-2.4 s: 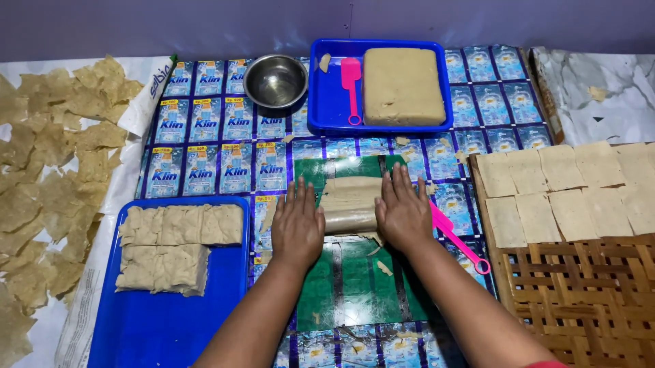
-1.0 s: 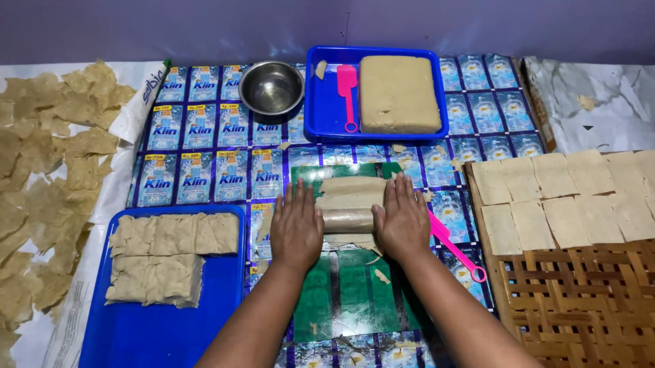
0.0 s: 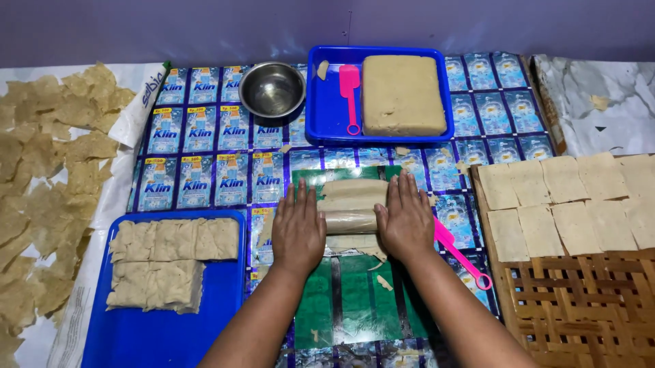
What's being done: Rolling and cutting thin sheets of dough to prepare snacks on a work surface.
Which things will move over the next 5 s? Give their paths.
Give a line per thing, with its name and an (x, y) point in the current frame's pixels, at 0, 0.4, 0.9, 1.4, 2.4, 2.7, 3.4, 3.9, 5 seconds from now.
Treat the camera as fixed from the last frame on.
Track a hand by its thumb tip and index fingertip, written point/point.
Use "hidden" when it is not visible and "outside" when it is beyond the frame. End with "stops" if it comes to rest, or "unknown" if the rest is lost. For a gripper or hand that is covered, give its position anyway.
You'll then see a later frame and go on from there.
plastic-wrapped rolling pin: (351, 222) (354, 234) (354, 239) (322, 227) (292, 204) stops
pink plastic spatula: (455, 250) (455, 250) (455, 250) (430, 234) (434, 228) (430, 233) (398, 240) (355, 246) (325, 294)
small dough trimming scrap: hidden hidden hidden hidden (371, 250) (371, 250) (371, 250) hidden (312, 286)
left hand: (322, 213)/(313, 189) (323, 248)/(314, 221) (324, 229)/(316, 202) (298, 264)/(281, 242) (289, 248)/(280, 231) (290, 248)/(279, 232) (288, 249)/(279, 232) stops
right hand: (376, 205)/(393, 179) (381, 245)/(398, 214) (385, 217)/(397, 191) (427, 237)/(430, 216) (428, 230)/(428, 208) (426, 232)/(426, 235) (396, 233)/(397, 241) (353, 242)/(354, 244) (332, 296)/(335, 291)

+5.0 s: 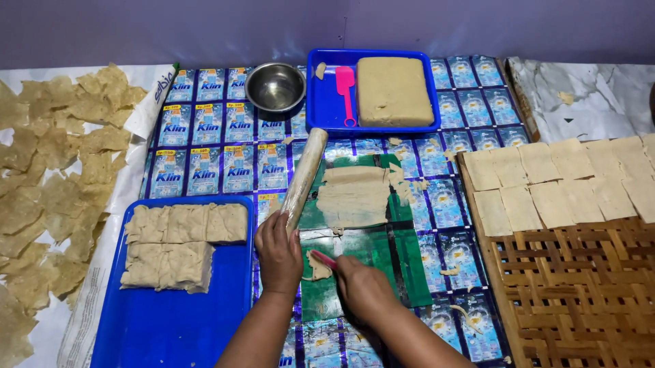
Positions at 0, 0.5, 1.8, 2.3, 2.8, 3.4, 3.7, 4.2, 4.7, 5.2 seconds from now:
pink plastic spatula: (334, 266) (395, 245) (435, 200) (428, 186) (410, 183) (362, 188) (366, 211) (362, 253) (345, 243) (342, 211)
right hand: (339, 273)/(341, 269) (395, 252)/(403, 253) (432, 202)/(432, 203) (420, 187)/(423, 192) (402, 187)/(407, 188) (352, 191)/(358, 190) (369, 222)/(371, 216) (361, 261)/(369, 257) (343, 254)/(350, 248) (340, 217)/(348, 215)

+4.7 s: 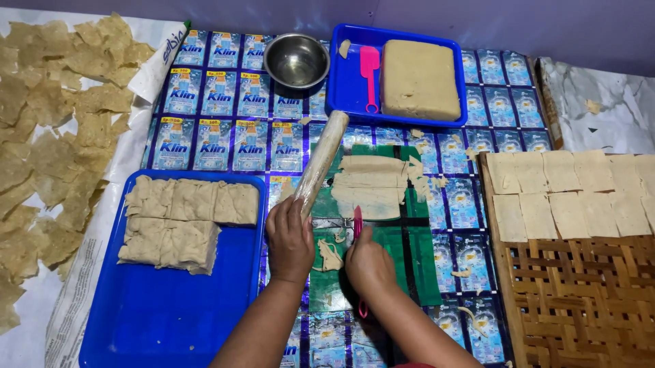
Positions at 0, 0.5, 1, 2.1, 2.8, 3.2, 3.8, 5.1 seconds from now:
pink plastic spatula: (358, 235) (358, 202) (442, 234) (404, 221) (377, 219) (380, 221) (411, 219) (406, 220)
thin rectangular dough piece: hidden hidden (376, 203) (376, 203) (362, 210) (354, 212) (359, 204) (523, 258)
left hand: (310, 217)/(303, 200) (311, 216)/(304, 200) (311, 216)/(303, 199) (319, 225)/(311, 201) (339, 191)/(370, 201) (338, 187)/(356, 199) (356, 198)/(355, 193) (527, 237)/(530, 231)
right hand: (356, 247)/(362, 241) (356, 208)/(363, 206) (441, 238)/(431, 222) (402, 220)/(406, 226) (380, 241)/(386, 222) (384, 246)/(385, 222) (405, 230)/(409, 220) (566, 275)/(532, 260)

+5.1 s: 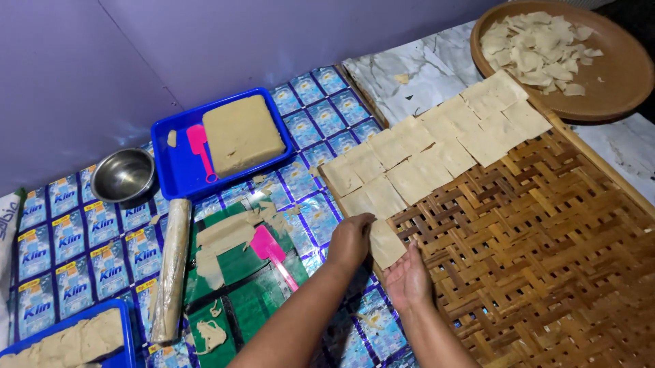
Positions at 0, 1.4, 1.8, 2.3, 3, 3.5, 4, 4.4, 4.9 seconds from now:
pink plastic spatula: (276, 261) (276, 261) (270, 253) (239, 360) (243, 265) (247, 248) (261, 250) (283, 256) (283, 243)
small dough trimming scrap: (211, 335) (211, 335) (211, 335) (211, 335) (206, 267) (215, 239) stops
left hand: (368, 228)/(371, 220) (263, 314)/(258, 292) (181, 357)/(150, 342) outside/(150, 341) outside/(150, 344) outside/(149, 343) outside/(143, 349) outside/(147, 350) (178, 366)/(155, 343)
right hand: (418, 243)/(392, 242) (341, 312)/(337, 304) (276, 276)/(273, 256) outside/(238, 357) (243, 271)/(234, 265) (252, 257)/(248, 246) (262, 260)/(262, 254) (278, 265)/(284, 258) (281, 245)/(277, 243)

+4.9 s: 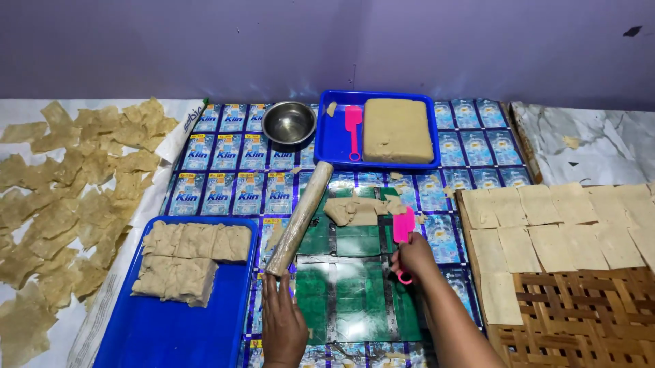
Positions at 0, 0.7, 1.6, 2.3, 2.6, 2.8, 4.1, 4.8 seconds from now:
plastic-wrapped rolling pin: (301, 218) (301, 218) (301, 218) (359, 220) (359, 221) (355, 227) (356, 223) (356, 237)
pink plastic spatula: (404, 243) (395, 196) (379, 266) (362, 300) stops
left hand: (292, 302)/(283, 274) (332, 252)/(336, 240) (327, 234)/(340, 216) (343, 234)/(347, 209) (337, 195)/(327, 202) (332, 195)/(323, 208) (331, 184)/(319, 166) (325, 217)/(320, 196)
right hand: (404, 244)/(400, 241) (401, 195)/(399, 196) (394, 273)/(378, 265) (376, 201)/(391, 199) (382, 197)/(392, 205) (379, 199)/(390, 208) (380, 191)/(391, 187) (387, 216)/(391, 194)

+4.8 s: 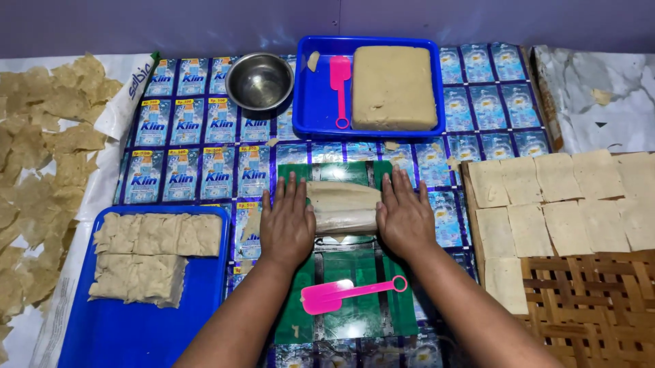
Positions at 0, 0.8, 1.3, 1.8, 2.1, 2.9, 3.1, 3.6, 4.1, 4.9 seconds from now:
plastic-wrapped rolling pin: (346, 221) (350, 222) (346, 236) (355, 246) (346, 222) (347, 202) (349, 218) (347, 217) (346, 193) (347, 233)
left hand: (309, 207)/(304, 181) (312, 194)/(299, 164) (311, 218)/(307, 191) (323, 264)/(314, 234) (325, 214)/(315, 188) (318, 181)/(304, 160) (323, 209)/(310, 185) (321, 210)/(311, 186) (316, 161)/(304, 137) (313, 214)/(308, 189)
right hand: (379, 202)/(384, 175) (383, 187)/(391, 163) (379, 210)/(382, 187) (389, 249)/(398, 219) (368, 208)/(389, 182) (367, 174)/(386, 151) (373, 206)/(395, 177) (372, 206)/(396, 180) (368, 159)/(380, 129) (376, 211)/(384, 185)

